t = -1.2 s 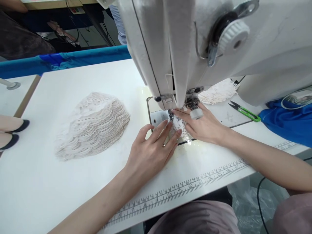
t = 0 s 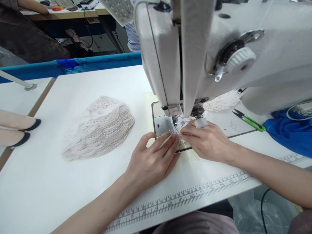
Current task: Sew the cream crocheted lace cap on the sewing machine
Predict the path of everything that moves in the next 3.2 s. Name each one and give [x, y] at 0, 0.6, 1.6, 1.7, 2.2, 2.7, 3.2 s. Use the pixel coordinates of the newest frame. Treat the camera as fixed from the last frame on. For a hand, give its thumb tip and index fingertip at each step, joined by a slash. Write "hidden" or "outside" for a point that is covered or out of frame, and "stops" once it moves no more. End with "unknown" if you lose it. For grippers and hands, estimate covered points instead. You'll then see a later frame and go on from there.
cream crocheted lace cap piece: [180, 127] [180, 125] [178, 123] [177, 123] [178, 124] [181, 125] [153, 179]
left hand: [178, 150]/[181, 141] [175, 145]/[180, 137] [174, 138]/[175, 130] [173, 137]/[175, 129] [174, 135]/[175, 122] [171, 140]/[176, 126] [156, 164]/[154, 168]
right hand: [189, 135]/[181, 137] [189, 135]/[181, 135] [190, 133]/[179, 131] [188, 132]/[179, 130] [189, 129]/[177, 127] [184, 140]/[179, 141] [177, 170]/[164, 154]

